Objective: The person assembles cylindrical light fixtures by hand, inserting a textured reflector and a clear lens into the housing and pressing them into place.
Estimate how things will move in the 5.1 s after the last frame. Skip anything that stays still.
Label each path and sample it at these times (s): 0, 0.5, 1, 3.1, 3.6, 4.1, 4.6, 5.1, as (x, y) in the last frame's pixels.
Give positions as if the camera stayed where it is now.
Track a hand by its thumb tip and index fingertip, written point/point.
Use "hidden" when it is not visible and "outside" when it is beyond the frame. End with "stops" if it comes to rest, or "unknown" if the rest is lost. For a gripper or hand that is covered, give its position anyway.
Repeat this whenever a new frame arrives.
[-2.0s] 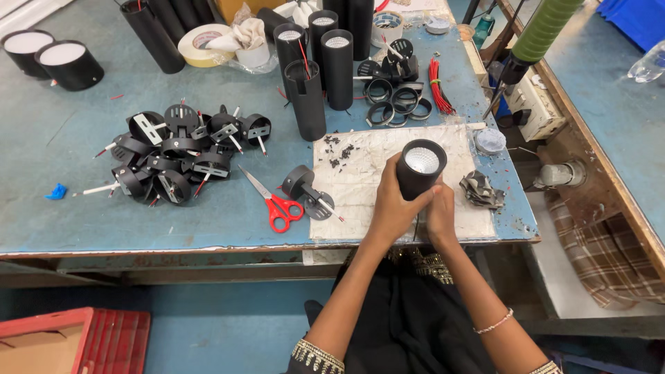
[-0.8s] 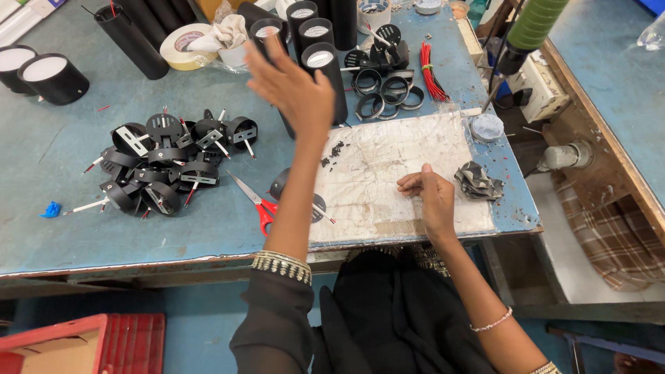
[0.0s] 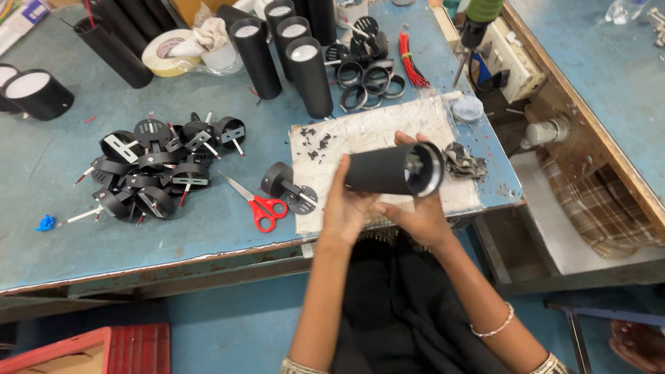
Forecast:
black cylindrical light housing: (393, 170) (401, 195) (364, 183) (371, 173) (379, 173) (403, 193) (403, 194) (402, 187)
textured silver reflector: hidden hidden hidden hidden hidden hidden (403, 192) (392, 181)
left hand: (341, 161)/(358, 162) (406, 205)/(381, 157) (394, 194)/(375, 170) (396, 187)/(367, 163) (400, 188)/(369, 162) (407, 207)/(388, 169) stops
right hand: (378, 208)/(420, 140) (385, 217)/(404, 165) (464, 206)/(480, 184) unknown

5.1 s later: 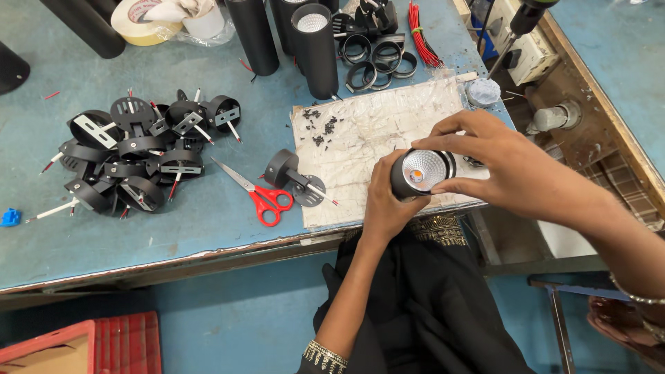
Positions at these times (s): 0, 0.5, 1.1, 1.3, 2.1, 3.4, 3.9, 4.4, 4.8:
right hand: (441, 191)/(420, 144) (440, 187)/(423, 151) (438, 186)/(423, 149) (435, 188)/(429, 150) (434, 177)/(416, 151) (439, 185)/(420, 137) (442, 187)/(424, 143) (436, 188)/(434, 144) (425, 188)/(424, 145)

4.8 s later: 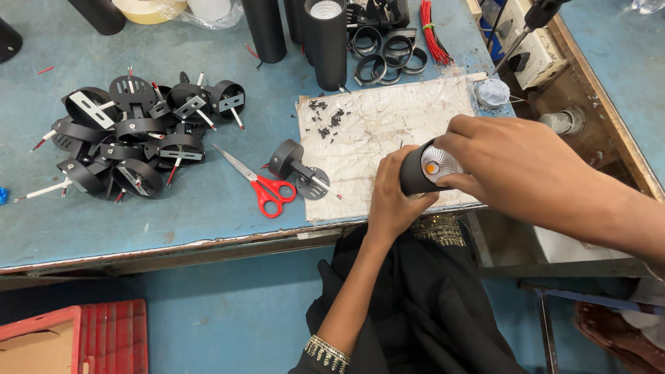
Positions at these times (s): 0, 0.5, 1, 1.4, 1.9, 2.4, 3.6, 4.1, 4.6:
black cylindrical light housing: (426, 169) (426, 167) (426, 163) (425, 157) (423, 153) (425, 154) (434, 152) stops
textured silver reflector: (439, 164) (437, 162) (437, 156) (434, 143) (431, 139) (431, 141) (446, 134) stops
black retaining ring: (370, 70) (370, 70) (370, 70) (370, 70) (370, 70) (370, 70) (449, 129) stops
left hand: (436, 193)/(415, 147) (436, 191)/(414, 146) (437, 190)/(414, 145) (439, 180)/(410, 144) (439, 178)/(406, 140) (439, 177)/(409, 140) (443, 175)/(412, 137) stops
right hand: (440, 189)/(441, 145) (448, 185)/(432, 143) (447, 177)/(439, 142) (449, 152)/(446, 134) (442, 153)/(441, 117) (399, 82)/(389, 64) (461, 165)/(426, 110) (428, 154)/(481, 117) (465, 160)/(431, 110)

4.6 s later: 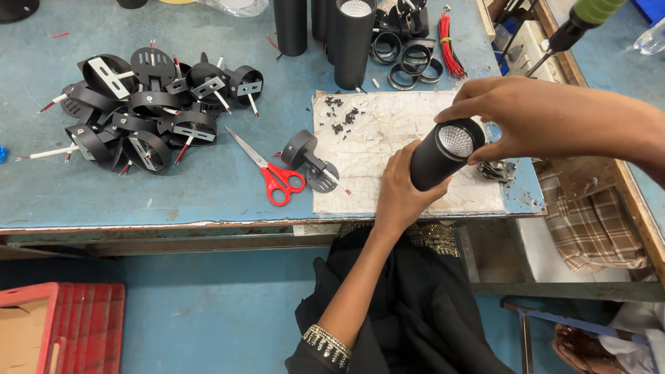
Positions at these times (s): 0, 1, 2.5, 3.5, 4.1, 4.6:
black cylindrical light housing: (442, 157) (440, 157) (440, 158) (439, 156) (438, 159) (406, 170)
textured silver reflector: (455, 140) (453, 140) (454, 141) (453, 140) (451, 142) (407, 159)
black retaining ring: (459, 137) (458, 136) (459, 138) (457, 138) (459, 140) (408, 158)
left hand: (448, 180)/(423, 141) (447, 180)/(420, 142) (446, 181)/(420, 142) (445, 181)/(420, 142) (446, 185)/(421, 144) (435, 184)/(405, 156)
right hand: (473, 167)/(445, 117) (456, 162)/(458, 120) (456, 164)/(453, 118) (442, 166)/(431, 112) (443, 164)/(458, 124) (405, 120)/(405, 103)

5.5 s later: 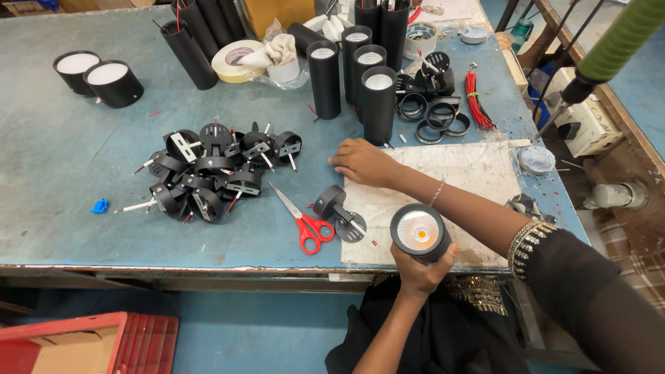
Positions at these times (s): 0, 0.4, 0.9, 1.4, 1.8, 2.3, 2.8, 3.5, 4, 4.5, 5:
black cylindrical light housing: (421, 235) (422, 233) (425, 230) (425, 227) (433, 223) (434, 225) (436, 222) (449, 221) stops
textured silver reflector: (419, 230) (420, 227) (422, 222) (423, 217) (433, 212) (436, 214) (438, 210) (456, 207) stops
black retaining ring: (418, 229) (419, 226) (422, 221) (423, 215) (433, 210) (436, 212) (439, 208) (460, 208) stops
bunch of small black screws: (344, 162) (344, 165) (359, 172) (371, 174) (380, 175) stops
left hand: (454, 247)/(439, 232) (452, 245)/(439, 231) (455, 244)/(432, 217) (456, 241)/(427, 211) (460, 239)/(430, 214) (461, 241)/(430, 213) (459, 237)/(431, 209) (466, 240)/(436, 205) stops
right hand: (338, 171)/(332, 161) (343, 169)/(340, 169) (356, 179)/(351, 161) (354, 179)/(353, 174) (389, 153)/(383, 148) (408, 172)/(398, 158) (390, 163)/(382, 147) (477, 236)/(436, 192) (450, 223)/(471, 191) (445, 216)/(493, 195) (474, 235)/(431, 196)

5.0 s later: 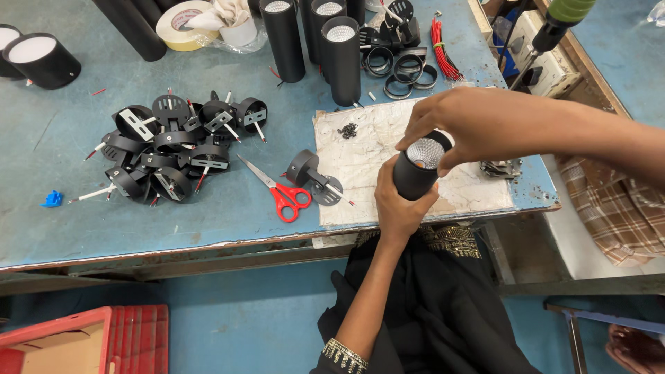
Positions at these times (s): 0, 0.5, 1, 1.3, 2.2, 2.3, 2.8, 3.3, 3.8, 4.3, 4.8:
textured silver reflector: (425, 153) (425, 154) (421, 153) (419, 152) (420, 153) (418, 152) (418, 151) (412, 151) (414, 151) (418, 155) (410, 152)
black retaining ring: (427, 150) (427, 151) (422, 151) (420, 150) (423, 151) (422, 150) (419, 148) (414, 149) (414, 149) (418, 152) (411, 149)
left hand: (435, 185)/(405, 156) (436, 186)/(407, 156) (434, 185)/(407, 157) (433, 184)/(407, 159) (434, 185)/(405, 156) (433, 184)/(405, 157) (433, 184)/(405, 158) (389, 126)/(407, 126) (427, 130)/(418, 138) (433, 130)/(422, 137) (399, 121)/(417, 132)
right hand: (442, 177)/(399, 144) (432, 173)/(400, 138) (433, 175)/(401, 137) (435, 170)/(399, 137) (432, 175)/(400, 137) (431, 175)/(397, 136) (409, 152)/(439, 126) (432, 160)/(414, 144) (411, 165)/(417, 138) (417, 168)/(415, 143) (433, 153)/(416, 151)

